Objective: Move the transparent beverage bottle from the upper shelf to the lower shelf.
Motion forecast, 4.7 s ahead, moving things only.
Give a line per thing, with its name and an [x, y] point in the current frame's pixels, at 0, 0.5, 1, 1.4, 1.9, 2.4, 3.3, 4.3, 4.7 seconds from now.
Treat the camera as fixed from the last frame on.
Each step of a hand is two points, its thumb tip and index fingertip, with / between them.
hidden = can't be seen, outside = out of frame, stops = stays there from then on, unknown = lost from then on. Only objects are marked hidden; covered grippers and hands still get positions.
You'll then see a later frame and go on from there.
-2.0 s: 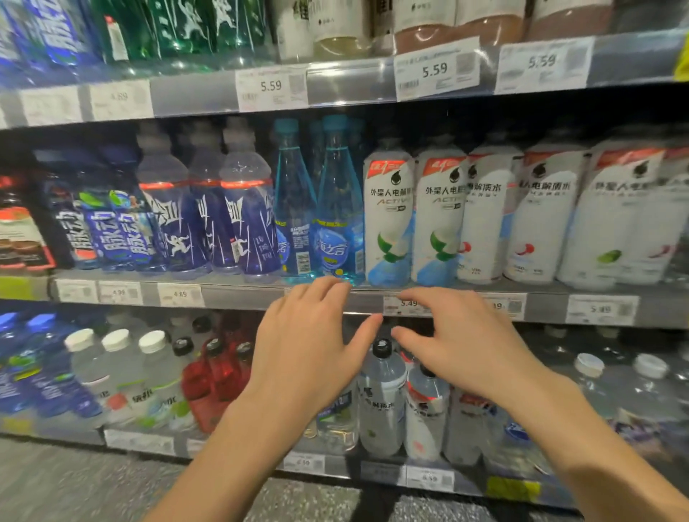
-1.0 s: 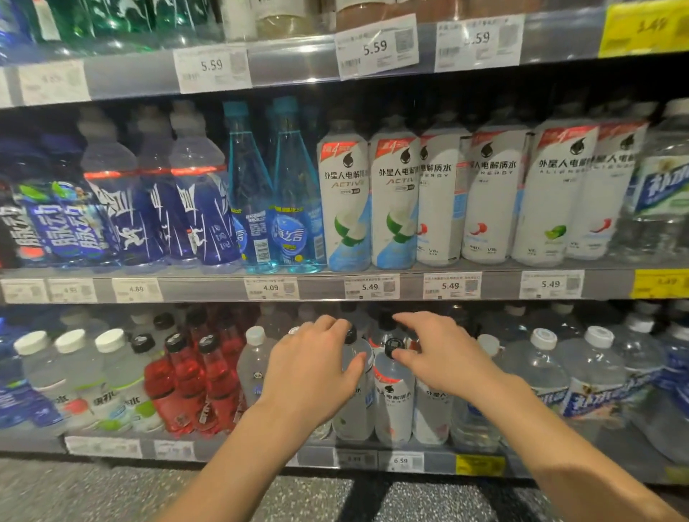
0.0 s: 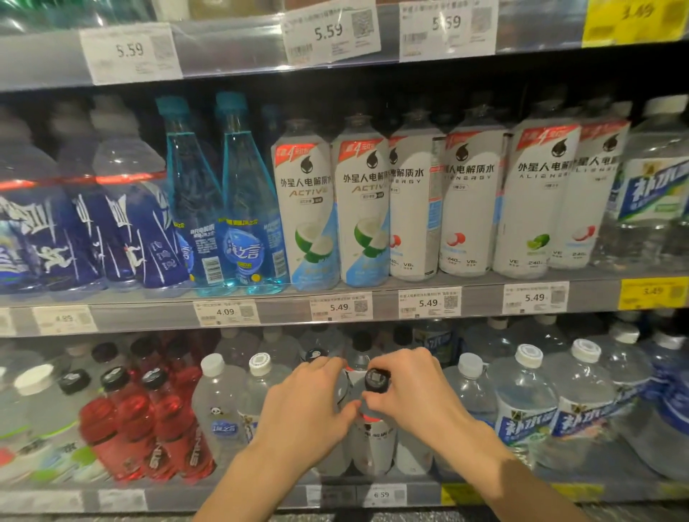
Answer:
white peach-label bottle with black cap: [374, 430] [377, 405] [363, 375] [323, 330] [322, 293] [389, 282] [408, 269] [379, 264] [340, 259]
coconut-label bottle with black cap: [306, 205] [306, 205] [306, 205] [306, 205] [306, 205] [306, 205] [306, 205] [278, 201] [221, 275]
left hand: [366, 390]/[353, 353] [405, 424]/[383, 356] [383, 393]/[367, 338] [349, 334]/[324, 289] [326, 264]/[319, 236] [298, 272]/[300, 250] [359, 183]/[292, 104] [313, 206]/[255, 117] [258, 251]/[182, 145]
right hand: [365, 393]/[381, 391] [372, 349]/[397, 348] [353, 310]/[354, 278] [331, 298]/[353, 243] [305, 344]/[327, 269] [366, 316]/[382, 263] [395, 298]/[401, 253] [367, 292]/[373, 247] [329, 288]/[342, 244]

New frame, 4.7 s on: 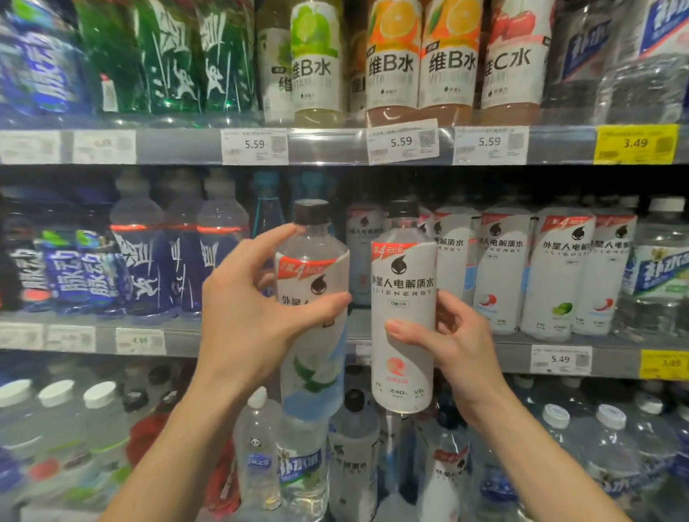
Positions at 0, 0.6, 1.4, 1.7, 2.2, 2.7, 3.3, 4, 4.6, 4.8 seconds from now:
white peach-label bottle with black cap: [404, 312] [383, 237] [363, 258] [365, 262] [364, 266] [360, 257] stops
coconut-label bottle with black cap: [312, 317] [275, 325] [280, 325] [282, 325] [289, 326] [330, 331] [383, 365] [410, 411] [399, 465] [398, 469]
left hand: [349, 302]/[304, 222] [309, 305]/[269, 240] [314, 307]/[274, 245] [318, 307]/[274, 245] [326, 305]/[284, 239] [365, 317]/[326, 246] [410, 364]/[381, 286] [365, 393]/[374, 373] [371, 422]/[372, 401] [371, 424]/[371, 402]
right hand: [398, 335]/[400, 299] [349, 265]/[378, 233] [334, 275]/[373, 255] [337, 269]/[377, 255] [349, 277]/[381, 252] [349, 348]/[354, 295] [371, 372]/[386, 308] [405, 420]/[409, 347] [389, 484]/[391, 408] [392, 482]/[394, 405]

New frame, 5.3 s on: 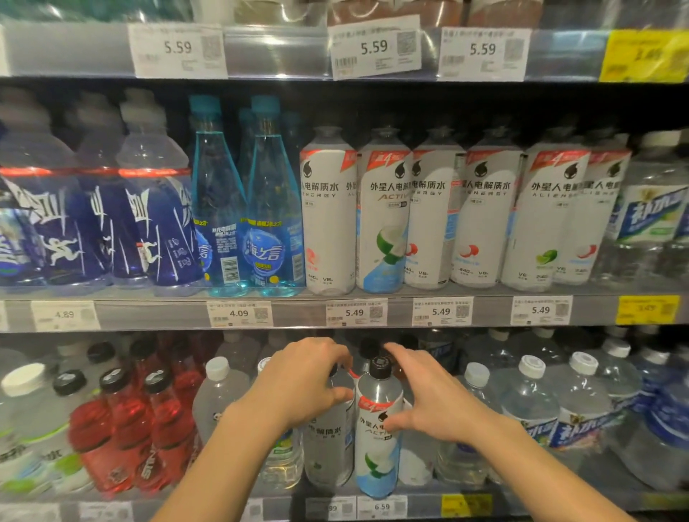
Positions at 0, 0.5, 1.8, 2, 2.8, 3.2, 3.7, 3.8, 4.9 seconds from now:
white peach-label bottle with black cap: [418, 452] [426, 430] [445, 330] [426, 298] [507, 252] [536, 247] [531, 245] [522, 247] [430, 218]
coconut-label bottle with black cap: [383, 209] [383, 209] [383, 209] [383, 209] [383, 209] [392, 204] [397, 206] [392, 194] [317, 288]
left hand: [357, 386]/[354, 357] [372, 372]/[367, 359] [440, 376]/[426, 297] [430, 346]/[423, 276] [442, 198]/[388, 98] [421, 182]/[379, 135] [454, 210]/[408, 143] [443, 208]/[400, 138] [363, 294]/[332, 197]
right hand: [378, 425]/[379, 338] [413, 397]/[409, 371] [471, 261]/[455, 207] [403, 328]/[404, 257] [452, 272]/[469, 225] [482, 268]/[488, 224] [475, 259]/[487, 218] [468, 261]/[484, 219] [405, 234]/[430, 200]

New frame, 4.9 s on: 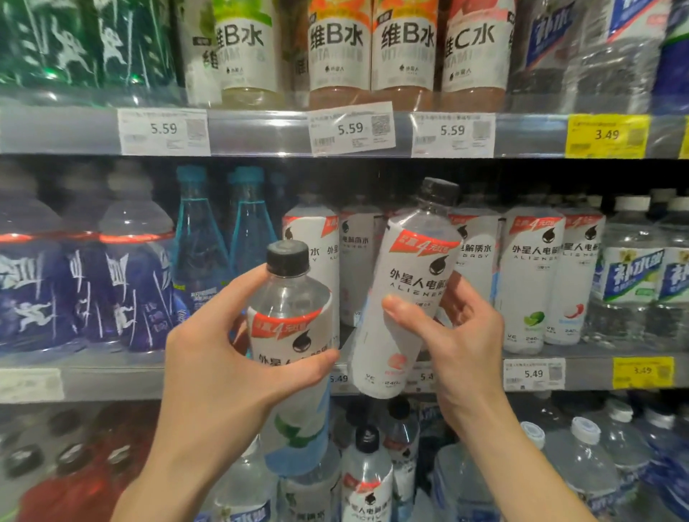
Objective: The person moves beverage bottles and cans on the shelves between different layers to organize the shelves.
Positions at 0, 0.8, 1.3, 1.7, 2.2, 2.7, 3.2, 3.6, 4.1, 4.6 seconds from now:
coconut-label bottle with black cap: [367, 487] [367, 487] [367, 487] [367, 487] [367, 487] [367, 487] [367, 487] [367, 487] [367, 487] outside
white peach-label bottle with black cap: [407, 293] [378, 274] [383, 278] [364, 270] stops
coconut-label bottle with black cap: [293, 364] [269, 371] [254, 380] [237, 371] [215, 376] [212, 445] outside outside outside outside
left hand: [339, 374]/[307, 274] [329, 388]/[293, 279] [323, 379]/[291, 281] [325, 359]/[287, 269] [318, 350]/[281, 269] [344, 364]/[293, 284] [432, 463]/[425, 348] [367, 469]/[362, 412] [361, 488]/[354, 429] [381, 501]/[380, 410]
right hand: [384, 305]/[408, 272] [350, 305]/[375, 258] [358, 307]/[382, 265] [345, 281]/[386, 242] [346, 265]/[379, 252] [351, 339]/[345, 308] [384, 427]/[386, 318] [423, 466]/[416, 398] [412, 500]/[421, 441] [403, 510]/[418, 436]

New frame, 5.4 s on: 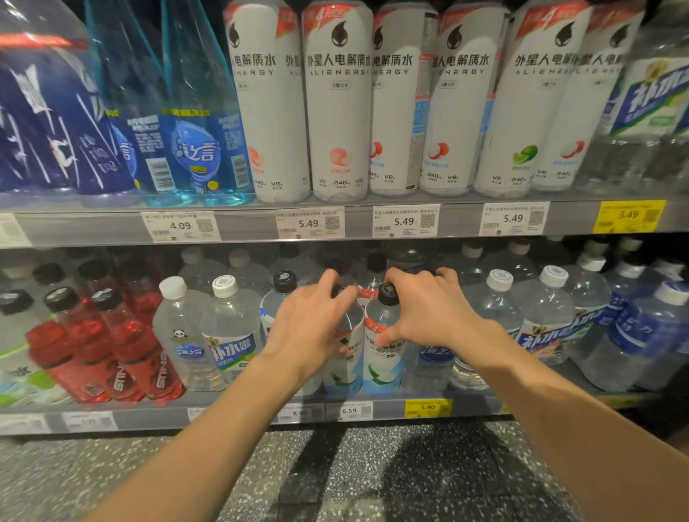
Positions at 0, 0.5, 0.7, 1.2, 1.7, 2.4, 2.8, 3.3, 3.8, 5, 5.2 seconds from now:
clear bottle with round blue label: [433, 355] [433, 355] [433, 355] [429, 344] [432, 351] [441, 333] [390, 331] [332, 296] [311, 310] [314, 294] [340, 288]
left hand: [352, 349]/[352, 289] [369, 344]/[361, 279] [390, 323]/[381, 293] [438, 344]/[437, 306] [436, 335]/[429, 293] [479, 362]/[452, 279] [426, 363]/[411, 271] [370, 338]/[339, 220] [337, 347]/[314, 232] [228, 335]/[190, 266] [244, 357]/[218, 263]
right hand: [370, 343]/[388, 288] [369, 328]/[383, 286] [406, 298]/[405, 267] [418, 310]/[435, 290] [428, 308]/[444, 302] [455, 256]/[475, 255] [412, 221]/[423, 196] [352, 308]/[350, 201] [320, 310]/[325, 219] [277, 275]/[308, 221] [310, 259]/[332, 219]

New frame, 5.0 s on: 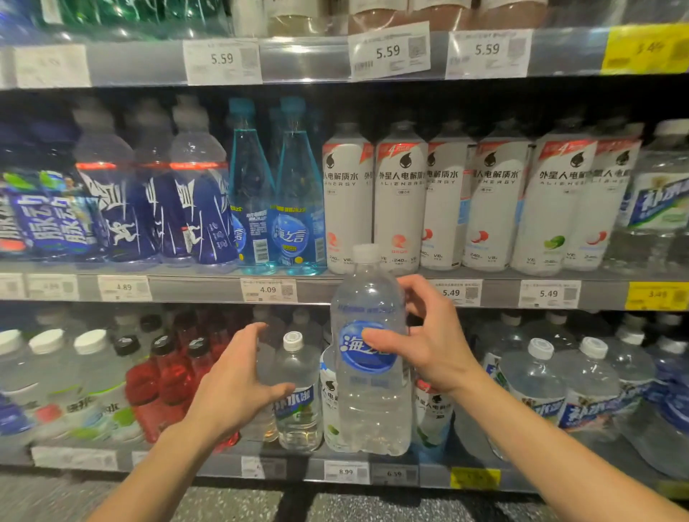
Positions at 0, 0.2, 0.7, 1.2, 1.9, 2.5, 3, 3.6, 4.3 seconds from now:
clear bottle with round blue label: [370, 353] [391, 349] [396, 356] [410, 346] [375, 356] [280, 381] [284, 388] [291, 398] hidden
clear bottle with blue-green label: [296, 395] [296, 395] [296, 395] [295, 401] [241, 375] [151, 406] [168, 405] [203, 401] [280, 377]
left hand: [297, 386]/[269, 323] [307, 407]/[288, 321] [301, 406]/[283, 354] [288, 420]/[280, 373] [247, 381]/[245, 317] [148, 404]/[168, 326] [173, 405]/[189, 332] [210, 402]/[222, 333] [294, 374]/[292, 301]
right hand: [361, 337]/[379, 293] [387, 325]/[396, 292] [398, 328]/[399, 301] [414, 316]/[413, 291] [373, 335]/[381, 301] [267, 382]/[277, 325] [276, 404]/[284, 341] [286, 405]/[302, 339] [283, 384]/[288, 300]

